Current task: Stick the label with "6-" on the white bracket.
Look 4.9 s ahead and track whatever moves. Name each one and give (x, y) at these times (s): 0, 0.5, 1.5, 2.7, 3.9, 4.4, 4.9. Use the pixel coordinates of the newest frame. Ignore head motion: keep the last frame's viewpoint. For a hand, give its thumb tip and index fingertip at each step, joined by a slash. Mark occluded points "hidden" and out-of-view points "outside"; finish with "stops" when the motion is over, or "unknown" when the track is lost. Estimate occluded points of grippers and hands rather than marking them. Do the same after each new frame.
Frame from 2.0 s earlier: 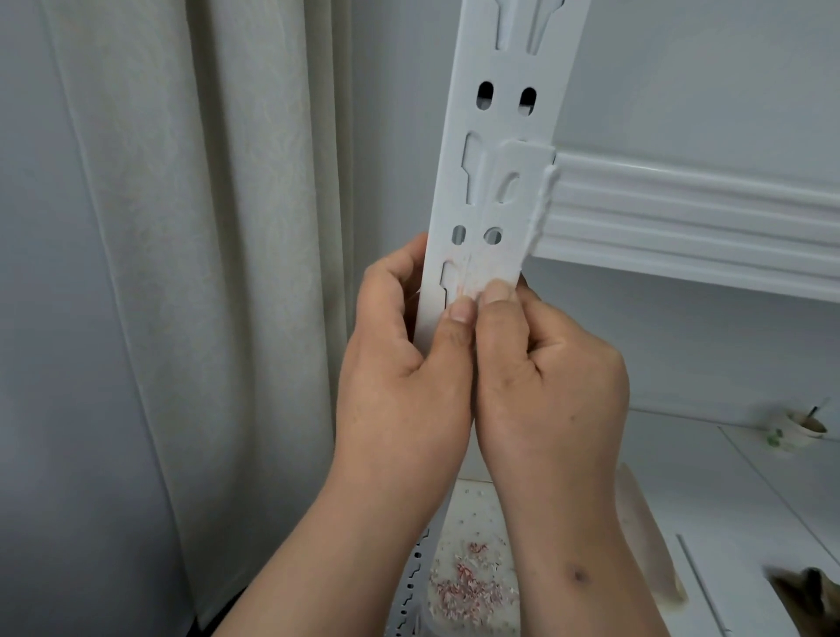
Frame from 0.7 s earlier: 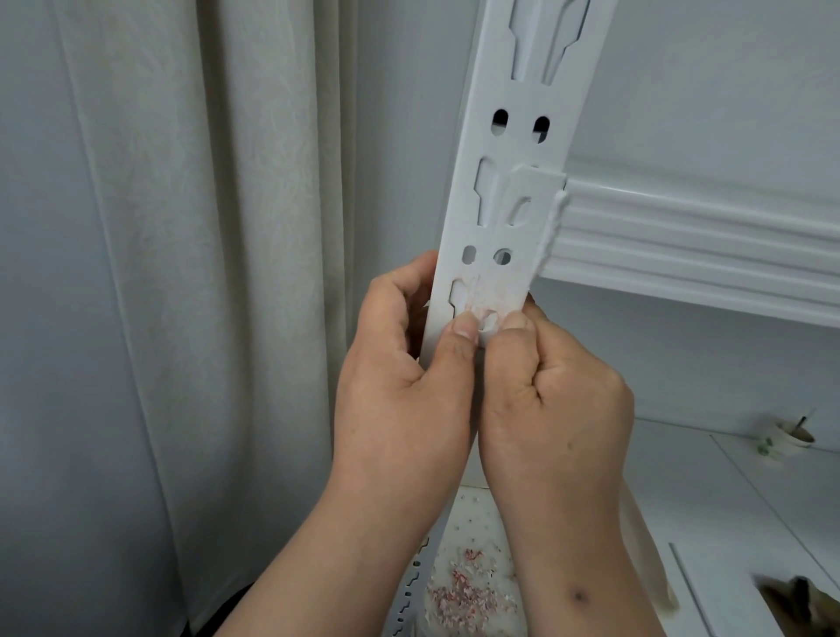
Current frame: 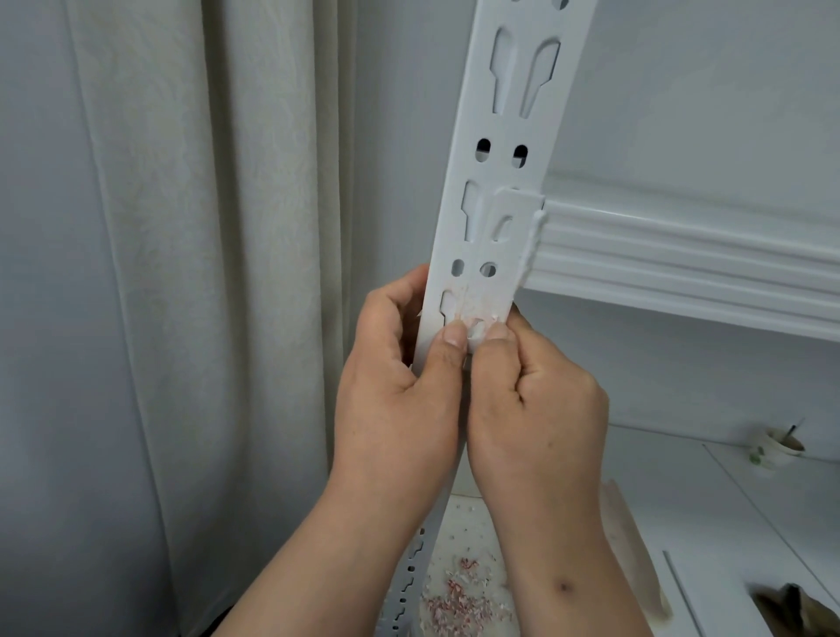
left hand: (463, 323)/(452, 265) (461, 324)/(449, 268) (462, 326)/(449, 268) (470, 387)/(432, 327) (496, 526)/(516, 524) (495, 543)/(516, 549) (495, 538)/(516, 547)
right hand: (504, 327)/(458, 335) (501, 320)/(480, 371) (507, 336)/(455, 341) (525, 371)/(493, 373) (512, 484)/(510, 509) (521, 548)/(505, 511) (524, 525)/(511, 511)

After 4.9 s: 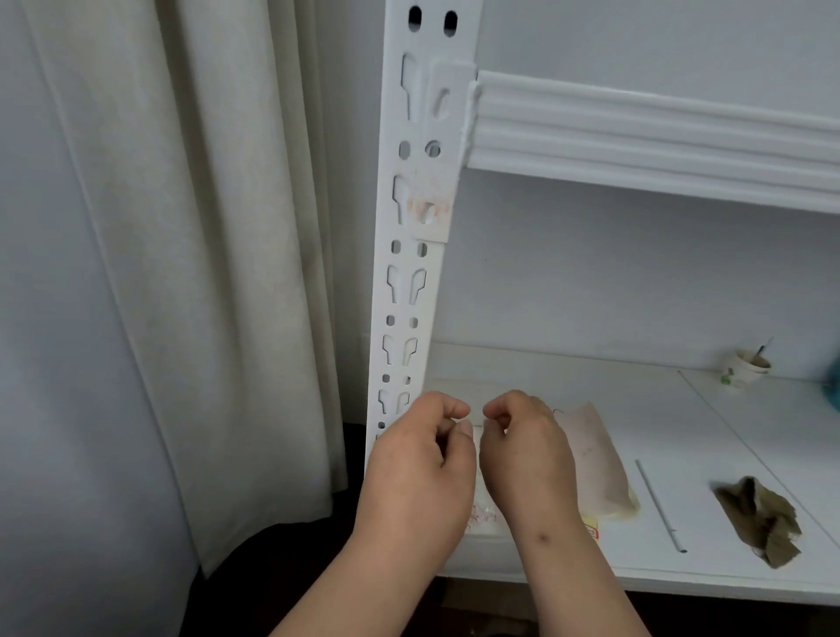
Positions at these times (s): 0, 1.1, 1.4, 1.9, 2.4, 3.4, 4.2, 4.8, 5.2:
left hand: (462, 419)/(478, 418) (415, 204)/(414, 171) (416, 215)/(417, 167) (422, 207)/(422, 177) (428, 204)/(437, 182) (427, 201)/(439, 184) (422, 200)/(438, 178) (416, 203)/(432, 177) (428, 203)/(432, 180)
right hand: (495, 419)/(483, 409) (440, 204)/(405, 189) (437, 198)/(410, 177) (441, 197)/(417, 172) (442, 195)/(415, 190) (448, 196)/(413, 204) (447, 199)/(409, 221) (443, 202)/(411, 195) (438, 208)/(417, 176)

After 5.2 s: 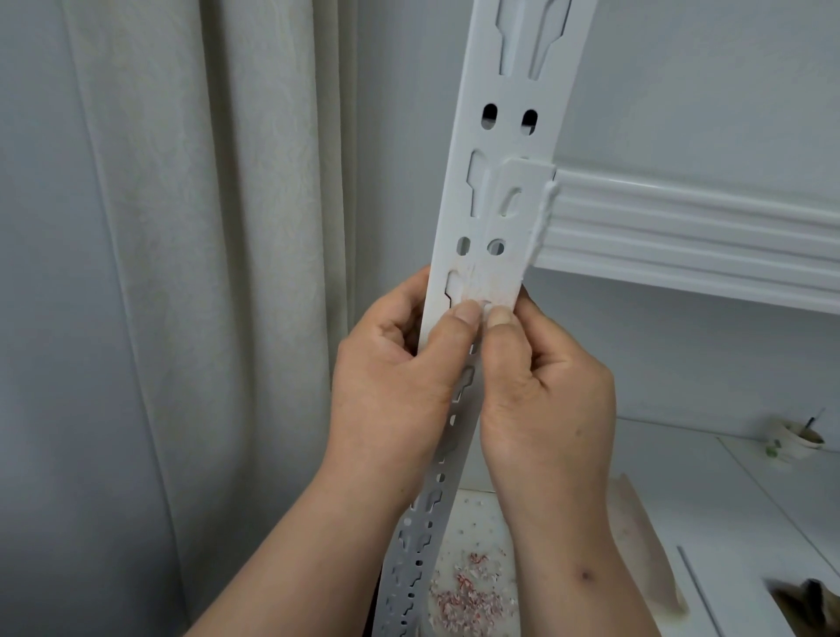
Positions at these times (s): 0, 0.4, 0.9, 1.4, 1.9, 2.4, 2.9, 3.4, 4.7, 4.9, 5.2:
left hand: (483, 297)/(487, 270) (482, 306)/(482, 269) (458, 301)/(482, 259) (460, 296)/(485, 266) (467, 294)/(494, 275) (475, 291)/(487, 271) (474, 313)/(478, 267) (482, 291)/(491, 275) (469, 268)/(478, 296) (465, 284)/(485, 282) (464, 294)/(481, 278)
right hand: (494, 304)/(470, 265) (494, 312)/(467, 269) (499, 309)/(470, 263) (502, 301)/(465, 280) (504, 308)/(459, 284) (500, 310)/(460, 270) (497, 304)/(462, 273) (498, 310)/(462, 278) (501, 305)/(463, 328) (506, 295)/(464, 345) (514, 316)/(456, 312)

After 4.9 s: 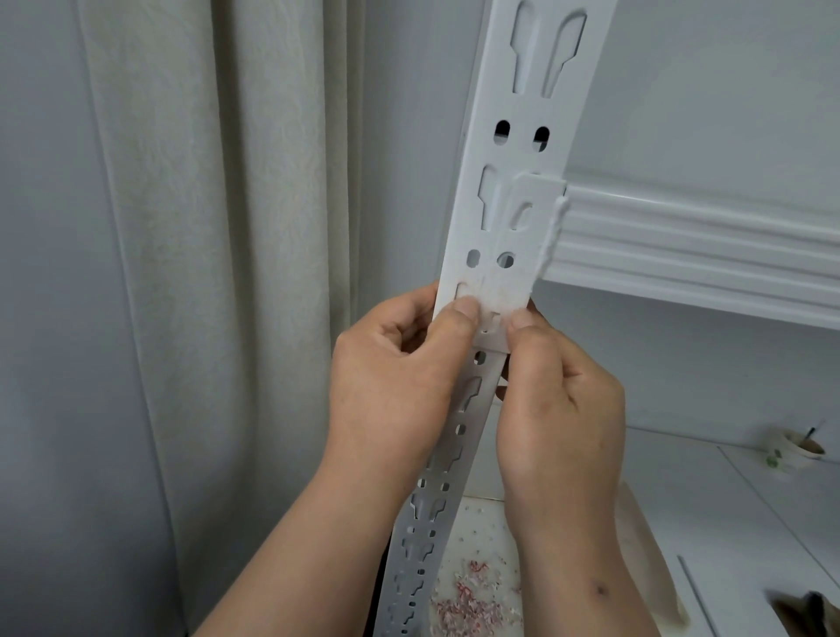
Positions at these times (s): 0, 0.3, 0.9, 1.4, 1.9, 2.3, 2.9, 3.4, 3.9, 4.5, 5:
left hand: (474, 295)/(493, 293) (472, 305)/(489, 290) (481, 313)/(492, 284) (472, 310)/(486, 283) (465, 315)/(490, 288) (491, 300)/(502, 299) (489, 313)/(498, 299) (486, 310)/(499, 299) (479, 319)/(496, 291) (385, 388)/(393, 370) (478, 570)/(500, 599)
right hand: (515, 307)/(474, 357) (522, 328)/(465, 323) (503, 317)/(487, 273) (509, 323)/(479, 279) (511, 312)/(472, 313) (513, 310)/(473, 320) (508, 320)/(466, 314) (514, 326)/(461, 317) (502, 334)/(482, 273) (529, 401)/(506, 374) (514, 491)/(491, 473)

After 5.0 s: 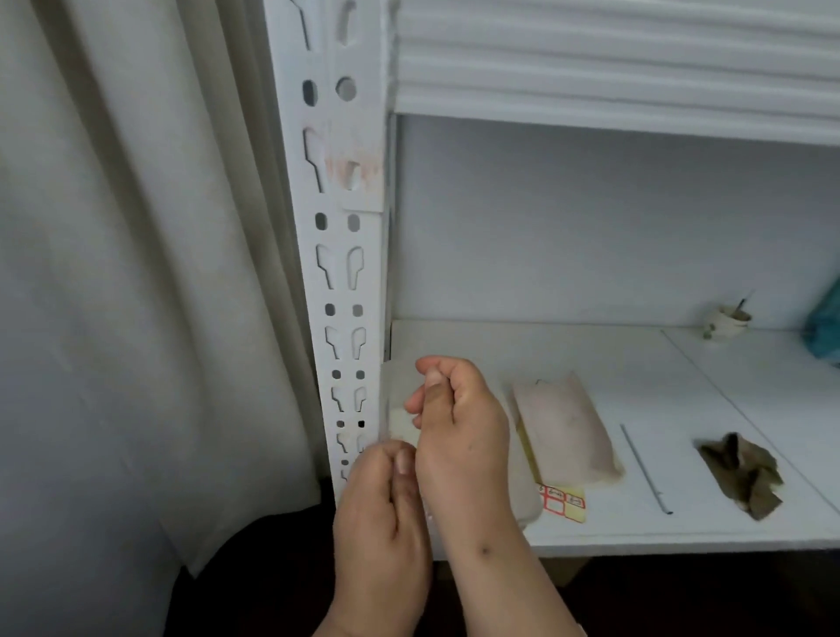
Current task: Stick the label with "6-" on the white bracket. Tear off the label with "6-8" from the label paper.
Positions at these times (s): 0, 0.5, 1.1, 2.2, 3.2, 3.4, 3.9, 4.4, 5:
yellow label sheet with red-bordered stickers: (558, 496) (558, 496) (541, 471) (537, 483) (520, 439) (507, 449) (473, 426) (462, 406) (474, 399)
left hand: (404, 446)/(426, 467) (491, 472)/(496, 455) (516, 451)/(521, 433) (521, 460)/(528, 448) (496, 472)/(519, 462) (492, 468)/(510, 462) (487, 453)/(501, 465) stops
right hand: (434, 371)/(411, 359) (503, 414)/(497, 438) (551, 521)/(530, 485) (561, 551)/(552, 539) (517, 473)/(510, 470) (502, 477)/(503, 457) (488, 481)/(494, 459) (489, 478)/(500, 477) (489, 478)/(501, 478)

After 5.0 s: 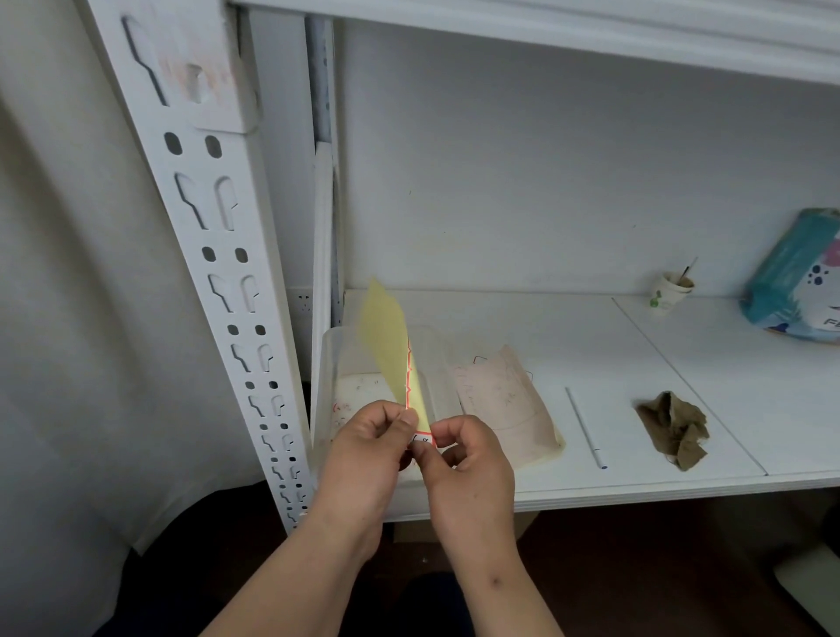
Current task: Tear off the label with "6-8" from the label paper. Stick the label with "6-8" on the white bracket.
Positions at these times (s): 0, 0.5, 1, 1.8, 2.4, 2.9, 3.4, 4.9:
yellow label sheet with red-bordered stickers: (396, 357) (405, 366) (379, 390) (387, 403) (464, 386) (484, 400) (496, 407) (409, 468)
small red-bordered "6-" label: (424, 439) (418, 438) (407, 445) (447, 412) (492, 402) (515, 417) (506, 432) (247, 311)
left hand: (412, 411)/(422, 426) (409, 411)/(417, 429) (401, 418)/(409, 432) (388, 410)/(400, 412) (414, 410)/(428, 419) (457, 422)/(464, 412) (480, 424)/(479, 400) (246, 301)/(206, 244)
right hand: (414, 437)/(423, 436) (414, 438)/(424, 447) (409, 436)/(417, 449) (452, 413)/(455, 428) (497, 404)/(498, 413) (520, 417)/(519, 429) (512, 431)/(514, 442) (257, 303)/(276, 308)

